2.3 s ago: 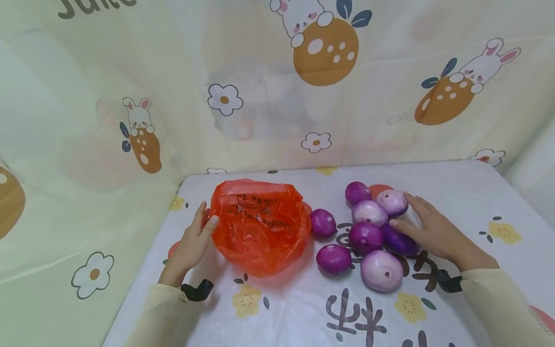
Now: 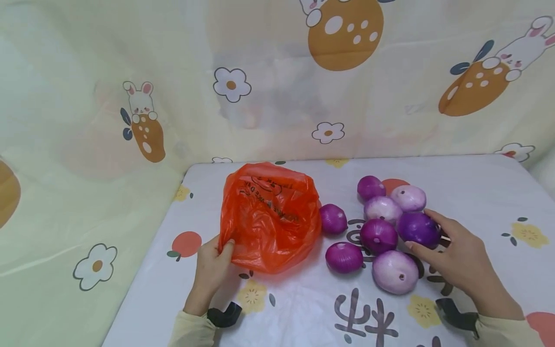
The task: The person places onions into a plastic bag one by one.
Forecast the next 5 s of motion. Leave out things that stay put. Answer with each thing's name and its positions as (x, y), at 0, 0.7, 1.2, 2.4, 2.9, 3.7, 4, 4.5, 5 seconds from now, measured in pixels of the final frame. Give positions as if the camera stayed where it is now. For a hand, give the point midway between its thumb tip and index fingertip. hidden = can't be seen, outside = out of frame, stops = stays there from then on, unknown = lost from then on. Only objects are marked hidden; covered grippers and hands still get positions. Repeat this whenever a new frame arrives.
dark violet onion: (419, 229) (398, 212) (382, 204) (349, 194) (334, 196) (319, 205) (309, 210) (298, 219) (293, 224)
right hand: (419, 226) (398, 211) (382, 203) (352, 193) (339, 195) (325, 203) (315, 210) (302, 218) (297, 223)

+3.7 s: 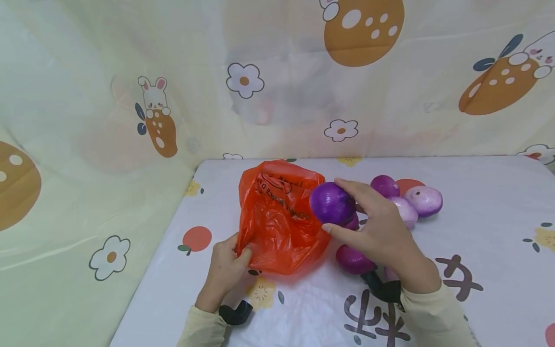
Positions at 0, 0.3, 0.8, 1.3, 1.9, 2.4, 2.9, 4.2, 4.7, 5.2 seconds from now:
dark violet onion: (332, 204) (322, 210) (309, 218) (304, 223) (301, 231) (302, 233) stops
right hand: (338, 203) (327, 209) (314, 217) (308, 222) (306, 230) (305, 233) (306, 233) (386, 242) (397, 262) (401, 267)

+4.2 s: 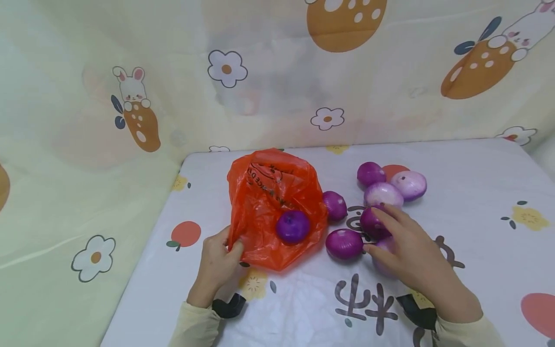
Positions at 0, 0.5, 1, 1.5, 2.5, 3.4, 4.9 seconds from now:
large pale lilac onion: (388, 255) (388, 255) (392, 258) (391, 257) (393, 252) (386, 237) (330, 188)
right hand: (374, 228) (385, 246) (389, 251) (390, 251) (392, 247) (387, 236) (350, 208)

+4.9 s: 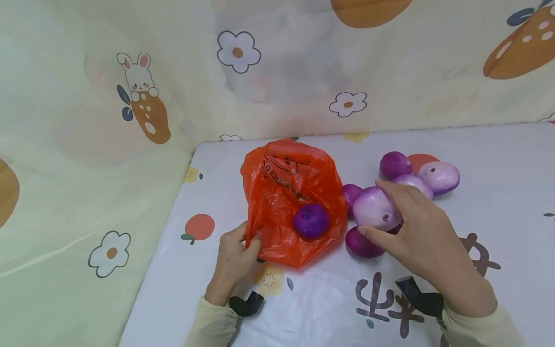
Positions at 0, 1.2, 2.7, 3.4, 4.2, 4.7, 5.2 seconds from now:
large pale lilac onion: (376, 209) (335, 200) (291, 228) (284, 229) stops
right hand: (375, 207) (334, 196) (293, 225) (293, 225) (346, 218) (357, 236) (359, 236)

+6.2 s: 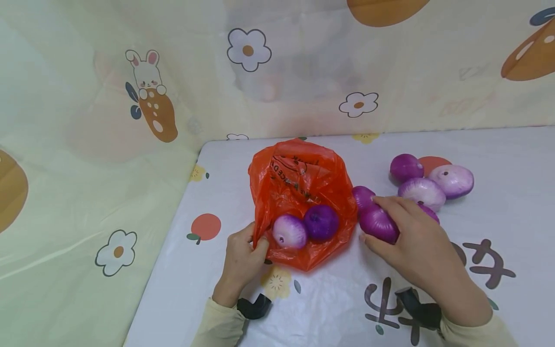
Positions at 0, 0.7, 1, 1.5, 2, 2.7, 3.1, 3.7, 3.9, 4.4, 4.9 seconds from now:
oval magenta onion: (380, 223) (375, 209) (371, 206) (365, 200) (354, 196) (339, 189) (331, 189) (320, 194) (318, 196) (305, 203) (296, 205)
right hand: (374, 219) (369, 206) (366, 204) (359, 197) (349, 192) (335, 186) (327, 185) (317, 191) (314, 194) (305, 202) (302, 206)

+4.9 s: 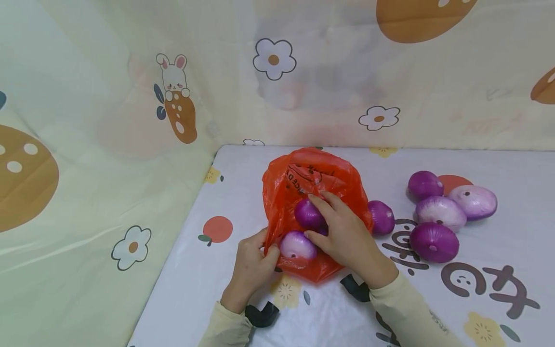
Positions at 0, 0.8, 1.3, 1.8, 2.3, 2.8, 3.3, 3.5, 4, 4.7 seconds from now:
oval magenta onion: (310, 213) (321, 206) stops
round magenta onion: (434, 242) (434, 242) (434, 242) (434, 242) (437, 251) (435, 251) (435, 247) (433, 243) (419, 231) (395, 218)
right hand: (316, 215) (335, 203) (386, 213) (418, 228) (428, 240) (427, 243) (425, 236) (422, 230) (408, 216) (388, 207)

